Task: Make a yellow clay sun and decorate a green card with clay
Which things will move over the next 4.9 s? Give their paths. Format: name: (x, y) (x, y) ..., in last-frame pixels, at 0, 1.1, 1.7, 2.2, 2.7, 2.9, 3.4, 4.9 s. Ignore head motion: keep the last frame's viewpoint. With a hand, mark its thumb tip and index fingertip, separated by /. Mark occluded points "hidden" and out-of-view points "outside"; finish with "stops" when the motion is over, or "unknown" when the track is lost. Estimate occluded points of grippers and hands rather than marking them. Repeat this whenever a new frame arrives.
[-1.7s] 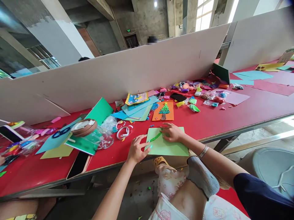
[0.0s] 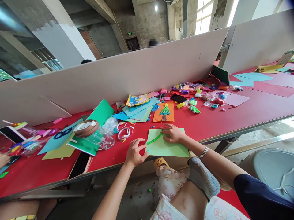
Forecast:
light green paper card: (168, 144) (168, 144) (168, 144) (167, 142) (172, 135) (174, 137) (175, 138) (168, 143)
green clay strip: (154, 139) (156, 138) (158, 137) (155, 138) (161, 132) (161, 137) (166, 132) (162, 134)
left hand: (147, 150)/(148, 145) (153, 145)/(154, 137) (158, 158)/(152, 134) (155, 149)/(153, 134) (164, 151)/(158, 133) (161, 138)/(159, 132) (161, 137)/(163, 135) (161, 133)/(162, 131)
right hand: (165, 137)/(161, 133) (165, 137)/(161, 131) (163, 129)/(158, 122) (159, 131)/(153, 129) (162, 124)/(157, 122) (165, 129)/(156, 125) (166, 122)/(159, 122) (164, 131)/(161, 130)

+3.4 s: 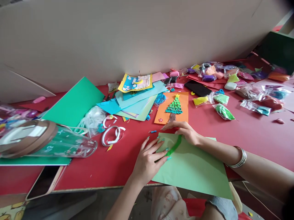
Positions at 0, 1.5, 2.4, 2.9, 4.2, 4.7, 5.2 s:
light green paper card: (189, 164) (177, 172) stops
green clay strip: (174, 147) (167, 146) (168, 146) (167, 148) (140, 164) (141, 163) (169, 146)
left hand: (166, 155)/(169, 151) (166, 149)/(168, 144) (168, 147)/(170, 141) (168, 150)/(171, 138) (173, 157)/(177, 140) (172, 160)/(177, 140) (166, 156)/(172, 141)
right hand: (178, 133)/(164, 131) (172, 146)/(166, 142) (176, 143)/(166, 136) (180, 142)/(169, 137) (178, 142)/(166, 135) stops

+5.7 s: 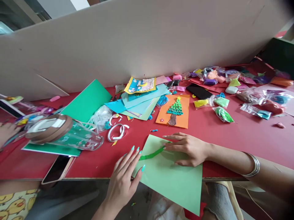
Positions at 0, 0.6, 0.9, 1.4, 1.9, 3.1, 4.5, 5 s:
light green paper card: (171, 171) (174, 171) (183, 174) (190, 166) stops
green clay strip: (153, 155) (153, 155) (153, 155) (153, 155) (153, 155) (153, 155) (170, 150) (169, 149)
left hand: (140, 169)/(143, 153) (145, 162)/(146, 147) (151, 162)/(154, 151) (159, 156)/(162, 146) (157, 155)/(162, 151) (168, 152)/(165, 140) (167, 153)/(170, 150) (169, 149)/(168, 141)
right hand: (177, 161)/(164, 149) (177, 149)/(168, 142) (179, 148)/(170, 144) (174, 159)/(163, 145) (174, 158)/(164, 145) (175, 160)/(164, 136) stops

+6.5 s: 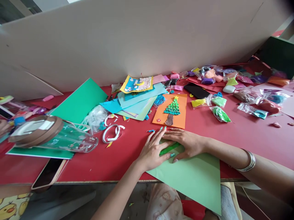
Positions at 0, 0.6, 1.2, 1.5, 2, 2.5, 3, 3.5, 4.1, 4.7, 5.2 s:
light green paper card: (186, 168) (189, 169) (181, 168) (182, 171) (183, 173) (183, 171) (183, 171) (182, 171) (184, 173) stops
green clay strip: (169, 149) (174, 146) (161, 150) (164, 151) (166, 150) (168, 149) (169, 149) (167, 149) (168, 149) (173, 149) (174, 151)
left hand: (170, 153)/(174, 143) (168, 154)/(173, 144) (151, 157)/(153, 144) (146, 157)/(147, 148) (148, 151)/(149, 149) (149, 150)/(154, 147) (150, 156)/(157, 151) (150, 152)/(151, 141) (152, 154)/(157, 145) (164, 161)/(171, 156) (163, 150)/(166, 148)
right hand: (175, 161)/(161, 137) (175, 131)/(186, 135) (175, 146)/(172, 144) (176, 148)/(175, 146) (175, 157)/(167, 145) (174, 161)/(163, 143) unknown

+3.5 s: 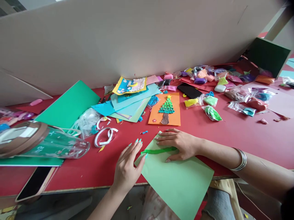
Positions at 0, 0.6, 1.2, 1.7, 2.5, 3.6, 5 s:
green clay strip: (159, 151) (161, 151) (166, 150) (165, 152) (161, 145) (160, 142) (167, 134)
left hand: (143, 155)/(144, 143) (146, 156)/(150, 147) (157, 163)/(164, 158) (155, 152)/(158, 149) (147, 145)/(147, 141) (153, 140)/(152, 127) (165, 149)/(165, 140)
right hand: (168, 163)/(157, 145) (168, 163)/(156, 145) (168, 162)/(156, 145) (167, 169)/(158, 157) (164, 158)/(166, 152) (163, 150)/(160, 150) (166, 138)/(165, 137)

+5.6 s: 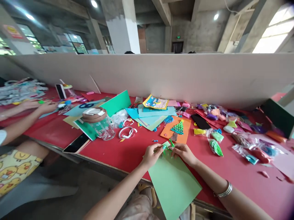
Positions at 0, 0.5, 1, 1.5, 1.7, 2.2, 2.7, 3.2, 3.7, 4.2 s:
light green paper card: (174, 182) (174, 182) (174, 182) (174, 182) (174, 182) (174, 182) (174, 182) (173, 173) (166, 170) (166, 170)
green clay strip: (168, 145) (168, 149) (179, 143) (179, 146) (177, 150) (175, 152) (171, 155) (170, 161) (164, 158) (158, 152)
left hand: (165, 147)/(165, 149) (166, 148)/(167, 149) (180, 150)/(179, 142) (178, 152)/(179, 145) (175, 153)/(175, 150) (178, 153)/(175, 149) (173, 156)/(173, 154) (170, 162)/(173, 157) (165, 155)/(165, 157) (157, 152)/(159, 145)
right hand: (170, 148)/(169, 150) (172, 150)/(166, 147) (179, 142)/(172, 144) (180, 145)/(177, 153) (179, 146)/(177, 155) (177, 150)/(176, 156) (178, 147)/(173, 152) (177, 153)/(172, 153) (173, 164)/(167, 159) (173, 164)/(167, 157)

